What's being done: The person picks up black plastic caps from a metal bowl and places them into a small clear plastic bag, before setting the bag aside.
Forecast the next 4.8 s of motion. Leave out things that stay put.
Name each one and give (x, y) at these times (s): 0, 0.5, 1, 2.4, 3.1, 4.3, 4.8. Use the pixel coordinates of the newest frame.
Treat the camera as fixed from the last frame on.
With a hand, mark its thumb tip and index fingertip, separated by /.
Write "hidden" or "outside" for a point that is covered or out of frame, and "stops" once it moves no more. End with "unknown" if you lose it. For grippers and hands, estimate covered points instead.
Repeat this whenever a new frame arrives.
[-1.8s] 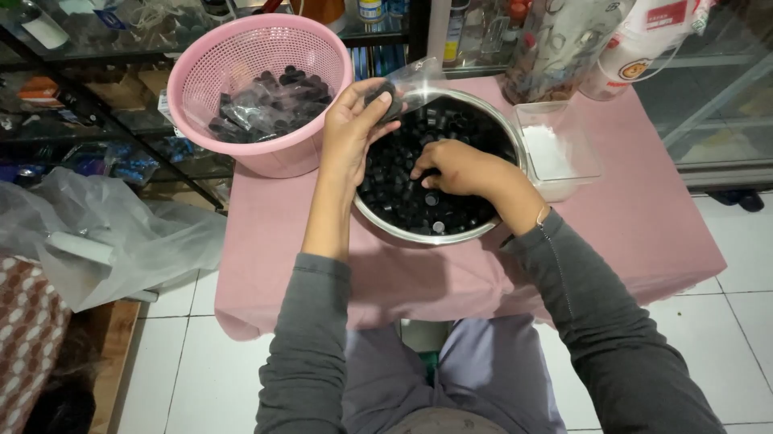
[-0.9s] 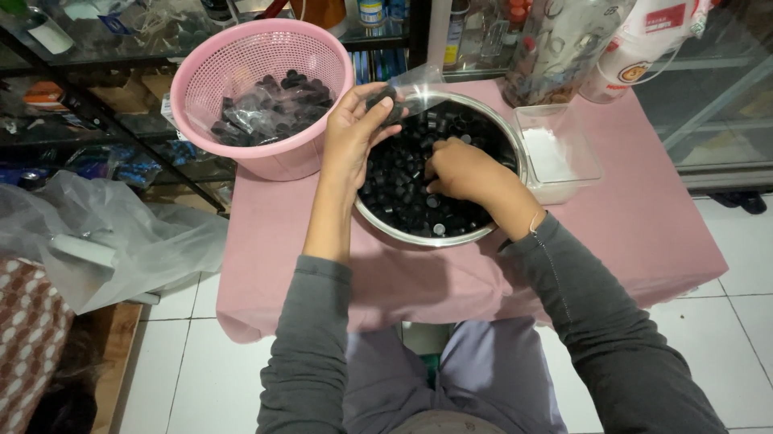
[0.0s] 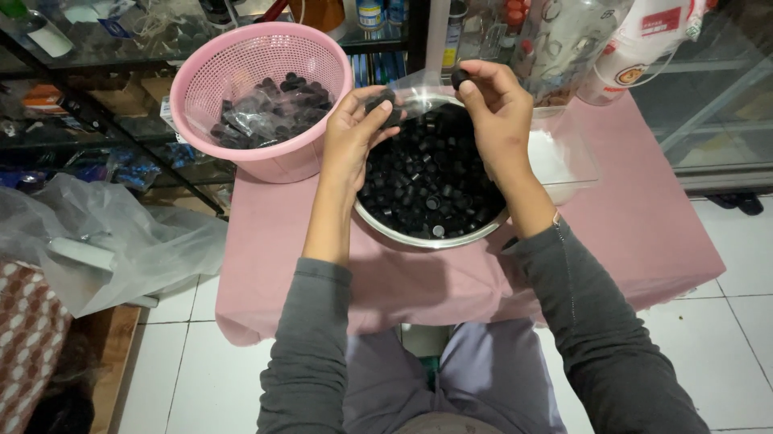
small clear plastic bag: (405, 99) (410, 107) (413, 103) (412, 113) (429, 125) (258, 83) (273, 112)
black plastic cap: (460, 78) (442, 101) (423, 107) (412, 119) hidden hidden hidden
left hand: (390, 104)/(386, 91) (398, 109)/(396, 96) (394, 105)/(383, 82) (404, 113)/(395, 84) (422, 132)/(420, 116) (239, 86)/(249, 53) (291, 139)/(281, 137)
right hand: (463, 83)/(462, 67) (442, 96)/(446, 91) (464, 83)/(437, 99) (426, 113)/(416, 101) (453, 93)/(450, 78) (410, 175)/(417, 144) (411, 177)/(420, 154)

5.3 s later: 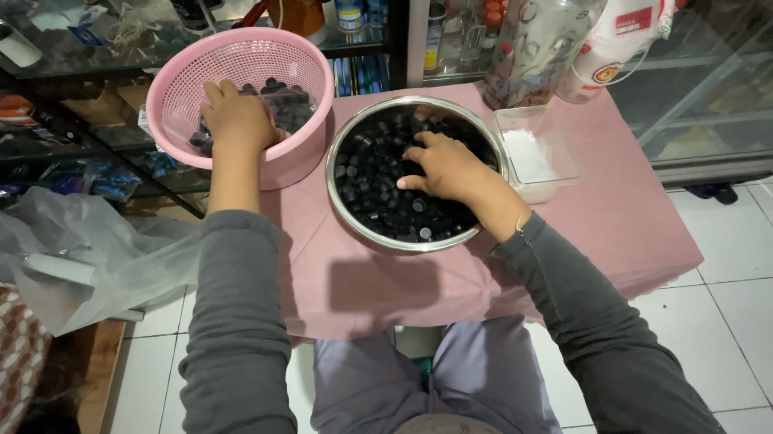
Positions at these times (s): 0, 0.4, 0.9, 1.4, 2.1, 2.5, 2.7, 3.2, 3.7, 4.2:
small clear plastic bag: hidden hidden hidden hidden hidden hidden hidden (489, 95) (394, 128) (384, 136)
left hand: (276, 132)/(245, 101) (295, 85)/(291, 80) (393, 119)/(383, 145) (383, 119)/(384, 109) (392, 126)/(396, 120) (392, 127)/(396, 121) (391, 127)/(395, 121) (399, 119)/(401, 121) (381, 113)/(386, 116) (370, 108)/(380, 110)
right hand: (398, 182)/(408, 157) (401, 181)/(406, 155) (407, 180)/(412, 157) (406, 151)/(407, 141) (520, 162)/(523, 135) (536, 150)/(537, 123) (539, 143)/(536, 145) (492, 79)/(489, 79) (397, 148)/(399, 146) (419, 174)/(424, 148)

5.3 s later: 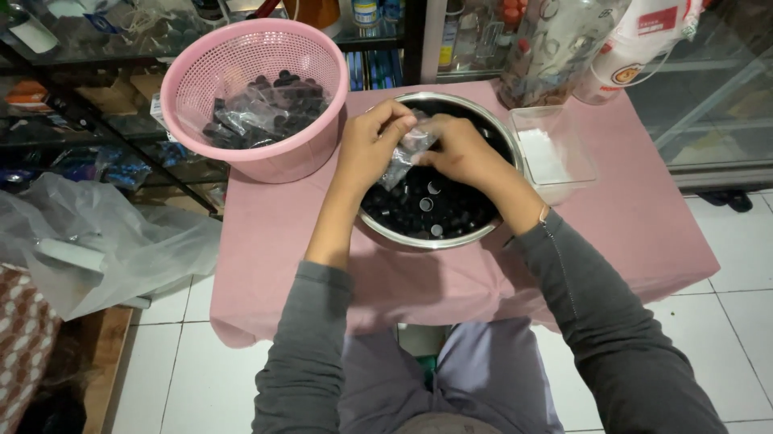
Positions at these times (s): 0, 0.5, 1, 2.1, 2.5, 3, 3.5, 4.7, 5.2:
small clear plastic bag: (407, 149) (415, 131) (414, 132) (404, 136) (404, 136) (404, 140) (402, 142) (414, 112) (416, 109)
left hand: (416, 116)/(419, 118) (408, 115)/(422, 106) (408, 115)/(420, 100) (411, 121)/(407, 87) (413, 123)/(406, 84) (419, 135)/(413, 89) (417, 130)/(405, 82) (413, 125)/(388, 70) (405, 119)/(379, 72)
right hand: (415, 157)/(411, 136) (449, 94)/(450, 63) (437, 105)/(431, 89) (421, 111)/(417, 112) (421, 119)/(421, 108) (417, 118)/(423, 121) (416, 124)/(417, 127) (426, 112)/(413, 124) (438, 98)/(435, 106)

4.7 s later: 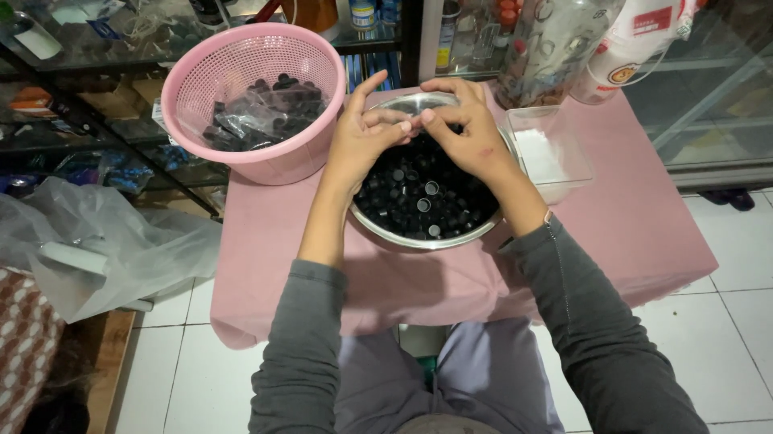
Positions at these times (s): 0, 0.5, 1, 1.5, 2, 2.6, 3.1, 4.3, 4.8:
small clear plastic bag: (411, 113) (413, 110) (400, 97) (400, 103) (400, 97) (409, 96) (409, 101) (406, 105) (406, 117)
black plastic cap: hidden hidden hidden (422, 170) (436, 134) (456, 81) (441, 97) (415, 111) hidden
left hand: (410, 126)/(385, 73) (402, 120)/(376, 75) (388, 112)/(359, 69) (387, 111)/(371, 71) (380, 111)/(372, 75) (381, 110)/(373, 75) (386, 113)/(378, 77) (395, 118)/(373, 72) (403, 127)/(381, 77)
right hand: (422, 114)/(410, 125) (435, 99)/(432, 108) (405, 196)/(419, 192) (414, 191)/(405, 181) (432, 110)/(423, 96) (462, 83)/(458, 63) (445, 93)/(439, 77) (454, 88)/(425, 94) (425, 119)/(409, 108)

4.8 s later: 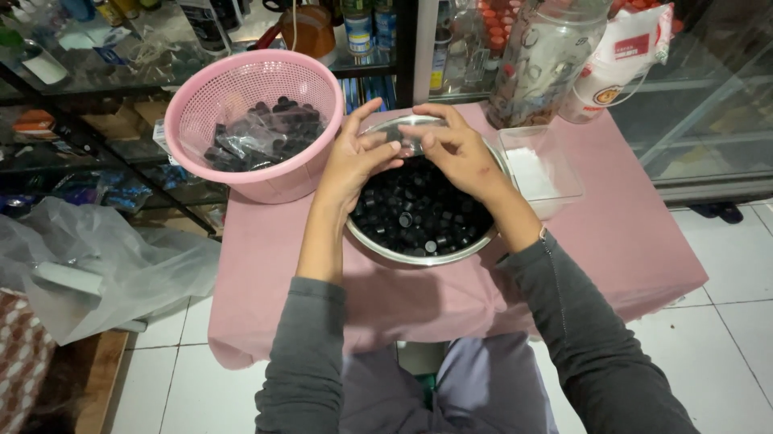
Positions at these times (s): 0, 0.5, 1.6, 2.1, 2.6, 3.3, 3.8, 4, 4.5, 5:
small clear plastic bag: (401, 136) (401, 137) (407, 128) (397, 122) (397, 122) (395, 118) (401, 121) (400, 124) stops
black plastic cap: hidden hidden (382, 127) (372, 123) (371, 124) (366, 122) (370, 123) stops
black plastic cap: hidden hidden hidden hidden hidden (428, 130) (438, 108) (431, 117) (422, 126) (414, 129)
left hand: (398, 146)/(377, 99) (398, 147)/(379, 97) (387, 133)/(383, 114) (375, 127)/(367, 103) (374, 127)/(372, 104) (370, 124)/(358, 97) (376, 127)/(369, 102) stops
right hand: (419, 139)/(404, 129) (419, 139)/(399, 128) (426, 116)/(424, 133) (432, 164)/(424, 161) (447, 178)/(439, 166) (425, 137)/(428, 121) (440, 112)/(443, 97) (434, 114)/(433, 102) (435, 112)/(427, 117) (441, 119)/(415, 114)

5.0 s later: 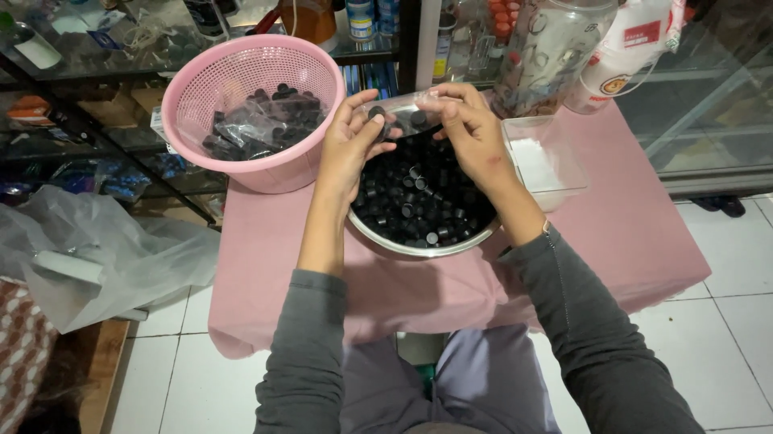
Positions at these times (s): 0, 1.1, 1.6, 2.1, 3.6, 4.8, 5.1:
black plastic cap: (418, 119) (401, 122) (395, 132) (400, 135) (387, 124) (393, 127) (396, 128)
left hand: (382, 118)/(376, 93) (382, 119)/(373, 91) (386, 121)/(375, 90) (397, 131)/(383, 93) (379, 118)/(359, 83) (387, 119)/(373, 88) (390, 120)/(375, 89)
right hand: (446, 109)/(419, 103) (431, 117)/(417, 111) (415, 136)/(411, 122) (412, 139)/(403, 121) (411, 182)/(404, 172) (439, 103)/(443, 101) (438, 104)/(440, 110)

